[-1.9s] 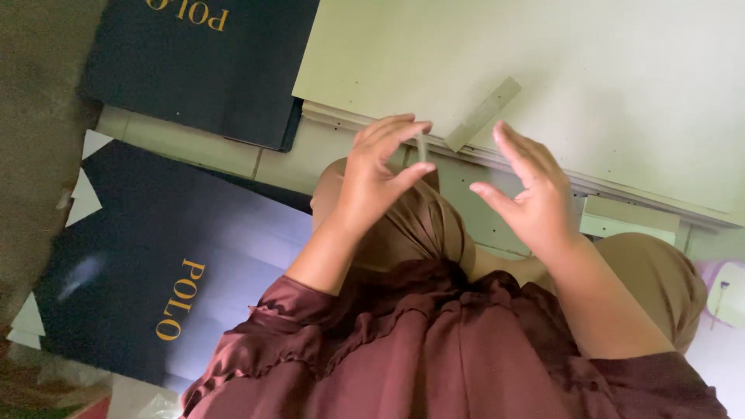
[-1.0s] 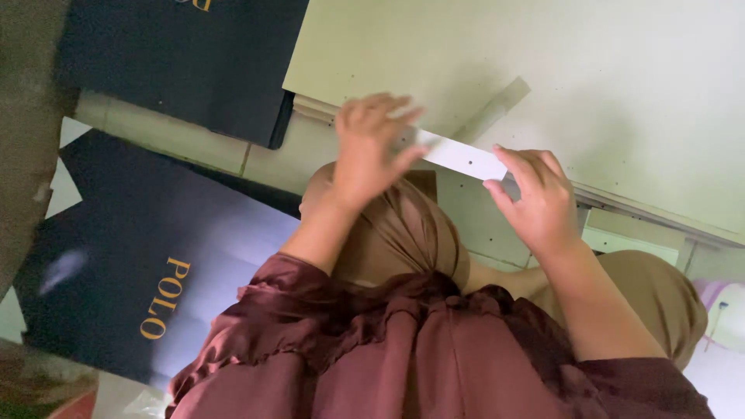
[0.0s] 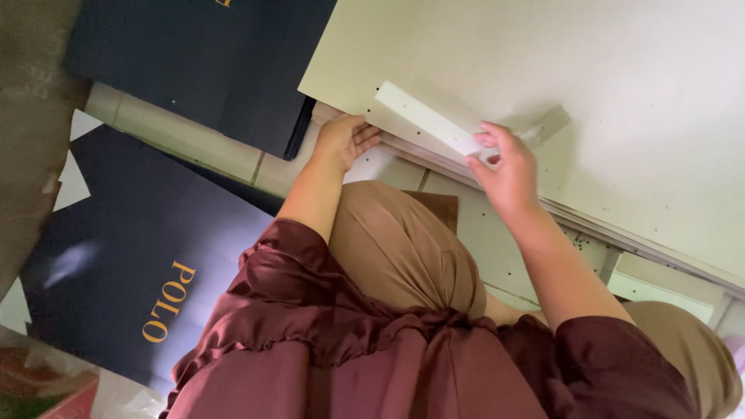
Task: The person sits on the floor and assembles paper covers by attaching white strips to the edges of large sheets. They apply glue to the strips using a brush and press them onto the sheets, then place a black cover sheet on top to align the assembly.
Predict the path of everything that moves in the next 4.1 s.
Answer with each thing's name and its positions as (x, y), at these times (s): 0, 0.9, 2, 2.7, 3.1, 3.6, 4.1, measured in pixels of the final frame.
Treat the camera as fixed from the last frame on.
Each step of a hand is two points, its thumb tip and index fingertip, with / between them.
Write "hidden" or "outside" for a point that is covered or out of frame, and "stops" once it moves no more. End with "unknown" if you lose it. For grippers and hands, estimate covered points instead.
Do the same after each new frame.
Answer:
white cardboard strip with two holes: (431, 120) (401, 119) stops
large navy POLO sheet with beige back: (536, 87) (514, 85) (514, 87) (510, 88) (509, 87) (507, 89) (515, 92)
left hand: (364, 115)/(363, 112) (368, 117)/(366, 117) (365, 116)/(363, 117) (364, 116)/(363, 117) (364, 115)/(363, 116) (362, 117)/(363, 117) (353, 119)/(346, 117)
right hand: (468, 158)/(483, 122) (439, 151)/(443, 113) (437, 152)/(439, 119) (437, 147)/(434, 138) (437, 146)/(434, 136) (434, 137)/(435, 141) (415, 143)/(406, 135)

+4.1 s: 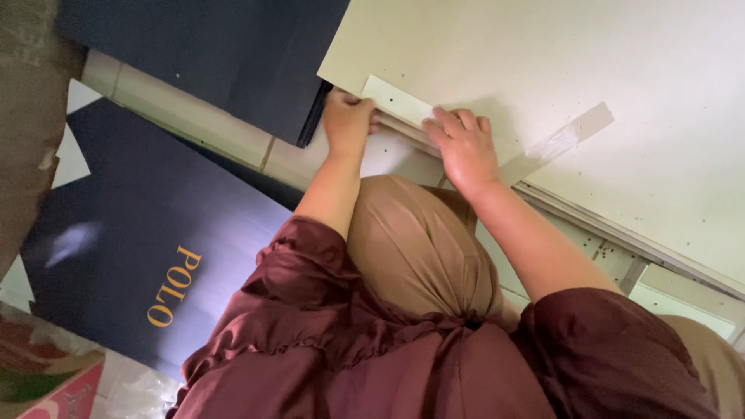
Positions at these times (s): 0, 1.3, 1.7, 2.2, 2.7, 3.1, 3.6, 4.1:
white cardboard strip with two holes: (413, 109) (420, 108) (420, 110) (426, 122) stops
white cardboard strip with two holes: (562, 141) (562, 141) (562, 141) (562, 141) (562, 141) (562, 135) (641, 166) (665, 252)
large navy POLO sheet with beige back: (547, 87) (568, 97) stops
left hand: (368, 106)/(361, 103) (395, 130)/(413, 101) (390, 126)/(412, 103) (385, 129)/(413, 102) (389, 128)/(422, 110) (377, 129)/(409, 112) (392, 116)/(397, 113) (597, 201)/(618, 179)
right hand: (433, 135)/(423, 126) (445, 133)/(431, 120) (443, 135)/(432, 99) (421, 166)/(429, 117) (433, 164)/(442, 122) (495, 170)/(497, 161) (701, 186)/(727, 183) outside

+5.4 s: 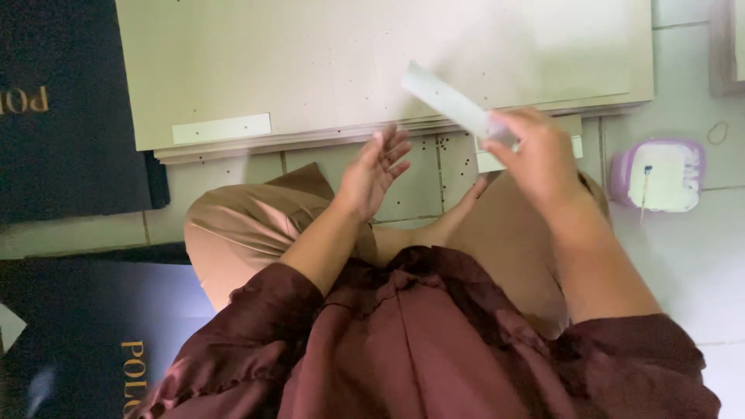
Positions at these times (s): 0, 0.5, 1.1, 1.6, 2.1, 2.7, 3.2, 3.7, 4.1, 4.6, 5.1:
white cardboard strip with two holes: (454, 105) (486, 46) (490, 47) (488, 50) (459, 104) (443, 126) stops
large navy POLO sheet with beige back: (372, 58) (372, 58) (378, 55) (379, 55) (373, 70) (366, 83) (367, 89) (368, 90) (367, 90) (360, 85) (363, 85)
left hand: (375, 133)/(393, 124) (382, 132)/(388, 129) (378, 128)/(384, 126) (389, 119)/(392, 117) (395, 132)/(398, 135) (410, 145)/(416, 145) (408, 145)/(415, 146) (410, 146)/(414, 148) (414, 139)/(417, 145) stops
right hand: (484, 145)/(489, 115) (498, 102)/(498, 80) (496, 100)/(495, 84) (495, 103)/(493, 85) (486, 129)/(483, 104) (475, 143)/(468, 120) (476, 146)/(468, 125) (476, 147)/(468, 127) (477, 146)/(468, 127) (486, 135)/(484, 116) (488, 133)/(488, 120)

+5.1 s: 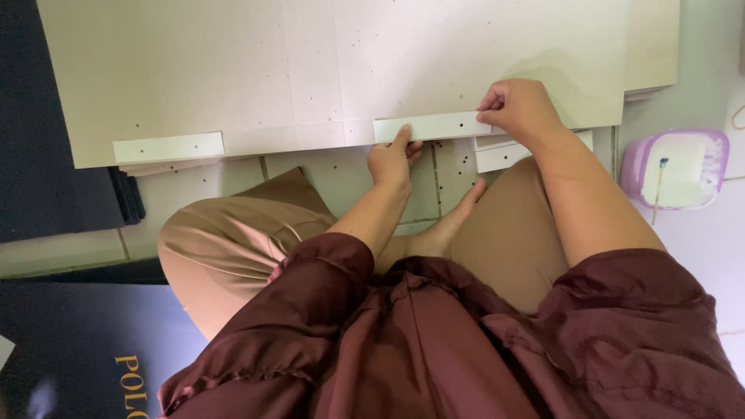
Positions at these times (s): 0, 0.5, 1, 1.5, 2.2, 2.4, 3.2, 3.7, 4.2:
white cardboard strip with two holes: (433, 127) (433, 129) (436, 114) (434, 121) (441, 120) (452, 121) (431, 128) (435, 127) (449, 113)
left hand: (401, 129)/(404, 140) (403, 129)/(404, 141) (410, 114)/(404, 127) (429, 144)/(430, 109) (408, 154)/(426, 116) (412, 155)/(426, 121) (401, 155)/(426, 117) stops
right hand: (484, 121)/(484, 106) (482, 119)/(484, 113) (486, 118)/(477, 106) (469, 113)/(483, 112) (483, 116)/(488, 105) (434, 143)/(428, 108) (460, 154)/(461, 106) (505, 109)/(506, 78) (505, 103)/(510, 101)

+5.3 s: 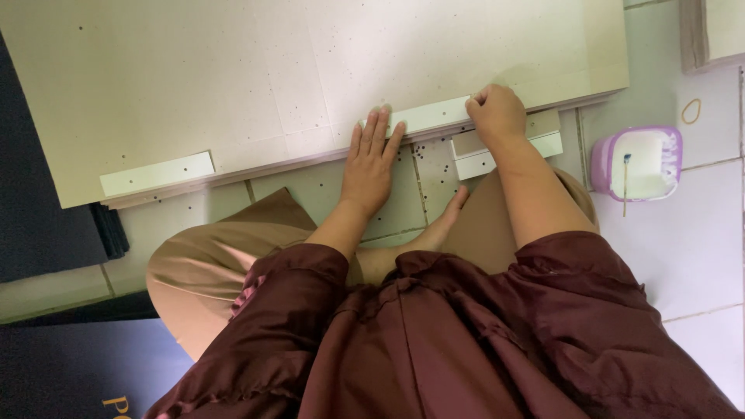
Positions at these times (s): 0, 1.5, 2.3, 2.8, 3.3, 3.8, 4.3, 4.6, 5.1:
white cardboard strip with two holes: (157, 173) (157, 173) (157, 173) (157, 173) (125, 141) hidden hidden hidden hidden
white cardboard strip with two holes: (419, 118) (426, 131) (412, 139) stops
large navy POLO sheet with beige back: (309, 70) (309, 70) (309, 70) (317, 58) (286, 11) (255, 27) (375, 6) (390, 14) outside
left hand: (379, 159)/(402, 123) (386, 169)/(399, 131) (322, 150)/(287, 128) (248, 143)/(271, 147) (115, 120)/(118, 129) (244, 149)/(220, 116) (248, 138)/(250, 124) (226, 112)/(232, 111) (258, 120)/(250, 118)
right hand: (473, 107)/(476, 111) (474, 107)/(485, 106) (485, 101)/(498, 94) (384, 164)/(381, 150) (346, 159)/(349, 113) (358, 79)/(351, 77) (425, 87)/(434, 30) (419, 92)/(428, 40) (440, 85)/(447, 27)

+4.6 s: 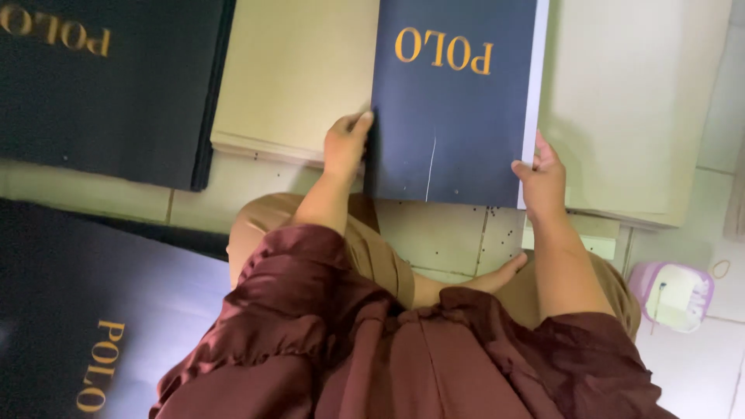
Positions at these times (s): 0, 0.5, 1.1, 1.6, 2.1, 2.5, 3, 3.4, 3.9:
large navy POLO sheet with beige back: (536, 105) (523, 85) (500, 62) (496, 53) (498, 45) (495, 28) (513, 61) (531, 101) (545, 119)
left hand: (368, 116)/(362, 118) (388, 132)/(377, 129) (383, 138)/(368, 125) (378, 133)/(371, 124) (374, 136)/(366, 120) (368, 126)/(362, 110) (374, 129)/(367, 119) (382, 140)/(371, 129) (391, 205)/(385, 192)
right hand: (515, 165)/(536, 133) (523, 169)/(548, 132) (376, 45)/outside (369, 38)/outside outside outside (375, 104)/(369, 83) (392, 146)/(384, 128) (402, 145)/(390, 130)

